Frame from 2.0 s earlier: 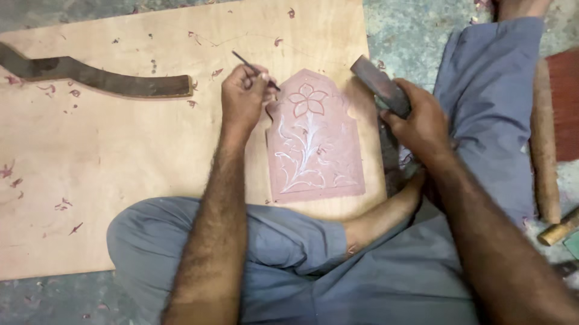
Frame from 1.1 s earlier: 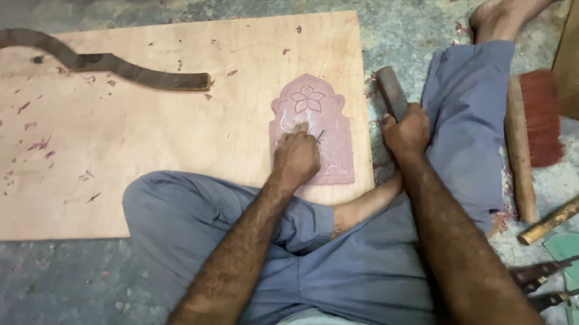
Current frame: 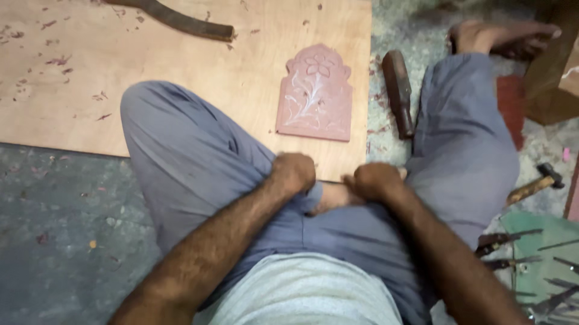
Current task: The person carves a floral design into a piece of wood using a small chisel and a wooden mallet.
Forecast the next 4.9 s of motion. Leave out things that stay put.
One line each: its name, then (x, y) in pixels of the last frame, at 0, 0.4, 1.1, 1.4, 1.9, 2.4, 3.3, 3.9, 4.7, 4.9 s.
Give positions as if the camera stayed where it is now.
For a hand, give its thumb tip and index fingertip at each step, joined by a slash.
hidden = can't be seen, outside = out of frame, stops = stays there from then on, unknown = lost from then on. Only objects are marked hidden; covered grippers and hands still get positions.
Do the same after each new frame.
small thin metal chisel: hidden hidden (281, 109) (280, 110) (279, 108) (316, 83) (297, 30) (263, 32) (266, 98) (265, 90)
dark wooden mallet: (398, 92) (398, 92) (398, 92) (398, 92) (398, 92) (398, 92) (420, 93) (402, 81) (399, 94) (401, 99)
left hand: (306, 178)/(304, 175) (301, 154)/(297, 158) (278, 115)/(274, 126) (277, 116)/(273, 126) (275, 115)/(273, 126) (304, 87)/(304, 87) (290, 37)/(297, 43) (263, 33)/(268, 46) (263, 101)/(259, 111) (297, 148)/(295, 151)
right hand: (346, 178)/(362, 184) (348, 183)/(364, 189) (349, 158)/(360, 162) (350, 161)/(360, 167) (352, 155)/(362, 160) (404, 99)/(424, 93) (403, 115)/(429, 106) (387, 101)/(400, 99) (389, 122)/(405, 106) (391, 129)/(406, 115)

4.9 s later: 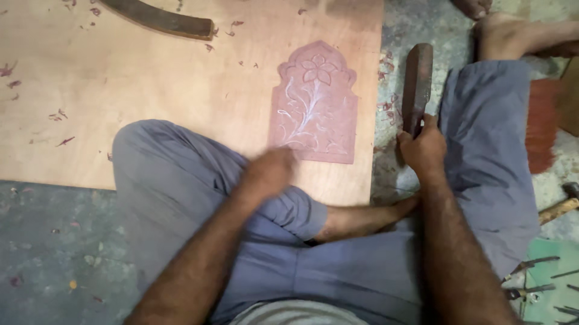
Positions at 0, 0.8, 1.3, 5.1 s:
small thin metal chisel: (255, 92) (251, 54) (249, 31) (318, 53)
left hand: (293, 160)/(291, 161) (300, 184)/(300, 181) (252, 38)/(258, 50) (318, 62)/(321, 62)
right hand: (402, 134)/(422, 118) (404, 133)/(421, 119) (406, 123)/(410, 124) unknown

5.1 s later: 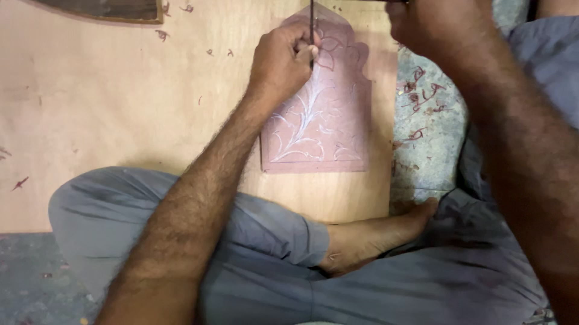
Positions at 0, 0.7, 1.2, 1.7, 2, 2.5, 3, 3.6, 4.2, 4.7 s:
small thin metal chisel: (312, 34) (311, 40) (314, 46) (314, 51) (315, 47) (315, 53) (316, 52) (318, 53) (250, 18) (314, 22)
dark wooden mallet: hidden hidden hidden hidden (397, 17) (398, 20) (398, 17) (400, 16) (435, 38) outside
left hand: (312, 47)/(317, 47) (314, 49)/(315, 48) (315, 55)/(316, 56) (313, 57)/(317, 60) (315, 63)/(318, 63) (316, 69)/(316, 68) (317, 68)/(317, 72) (315, 78)/(317, 78) (251, 10)/(252, 12) (315, 31)/(315, 29)

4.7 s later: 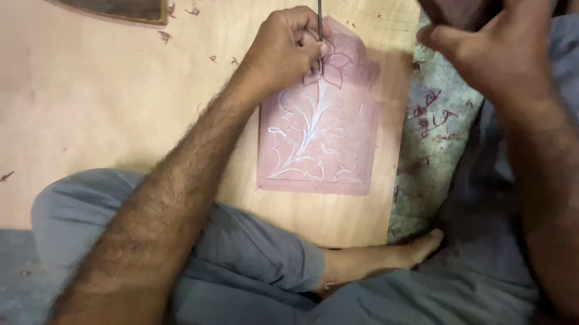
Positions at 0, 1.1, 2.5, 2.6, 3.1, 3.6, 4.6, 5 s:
small thin metal chisel: (320, 36) (335, 55) (328, 60) (325, 61) (328, 57) stops
dark wooden mallet: (463, 13) (413, 32) (409, 33) (416, 33) (434, 27) (425, 30) (407, 38) (417, 36)
left hand: (321, 45)/(321, 44) (329, 66)/(341, 61) (323, 75)/(326, 75) (322, 76)/(326, 77) (326, 68)/(329, 66) (324, 73)/(328, 72) (319, 76)/(326, 82) (324, 78)/(327, 83)
right hand: (430, 34)/(455, 0) (410, 48)/(419, 22) (394, 49)/(410, 18) (394, 51)/(408, 15) (400, 42)/(419, 25) (403, 50)/(410, 25) (398, 53)/(408, 9) (394, 57)/(409, 11)

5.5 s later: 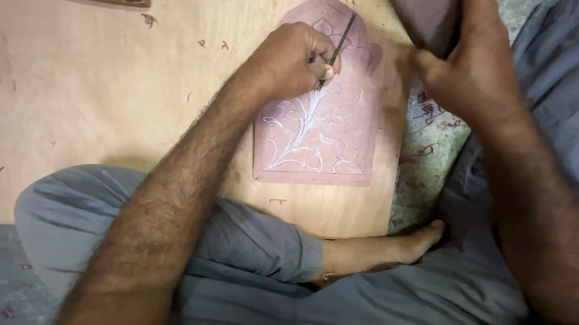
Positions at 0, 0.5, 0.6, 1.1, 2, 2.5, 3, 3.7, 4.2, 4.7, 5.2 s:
small thin metal chisel: (337, 51) (336, 69) (332, 88) (294, 180) (260, 139) (239, 113) (260, 58) (253, 64) (255, 85) (255, 87) (256, 90)
dark wooden mallet: (434, 25) (410, 27) (420, 25) (449, 33) (453, 45) (448, 41) (448, 44) (450, 45) (447, 45) (442, 44) (321, 18)
left hand: (323, 66)/(332, 73) (326, 84)/(327, 90) (324, 105)/(320, 108) (294, 188)/(295, 196) (270, 181)/(274, 183) (243, 126)/(241, 137) (271, 66)/(266, 60) (267, 63)/(254, 58) (265, 77)/(255, 79) (262, 77)/(254, 80) (264, 83)/(258, 66)
right hand: (420, 53)/outside (418, 68)/outside (416, 72)/outside (430, 79)/(470, 28) (427, 89)/(480, 44) (422, 87)/(467, 52) (421, 83)/(466, 58) (419, 89)/(469, 60) (416, 90)/(460, 61) (414, 89)/(458, 60) (334, 43)/outside

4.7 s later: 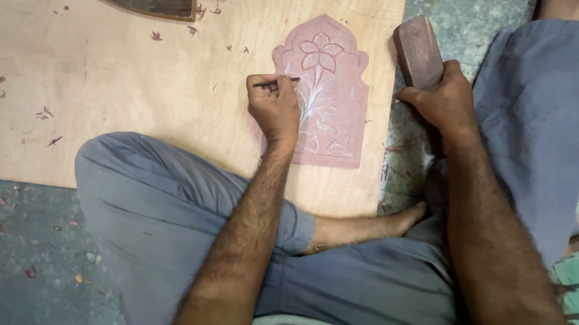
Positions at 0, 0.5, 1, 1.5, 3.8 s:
small thin metal chisel: (276, 83) (277, 84) (282, 94) (283, 91) (299, 61)
dark wooden mallet: (422, 60) (330, 22) (281, 59) (274, 62) (290, 13)
left hand: (282, 76)/(276, 78) (284, 78)/(280, 66) (286, 78)/(292, 93) (288, 80)/(292, 81) (309, 63)/(313, 63)
right hand: (401, 94)/(436, 73) (338, 41)/outside (296, 43)/(278, 35) (298, 45)/(280, 36) (330, 24)/(323, 15)

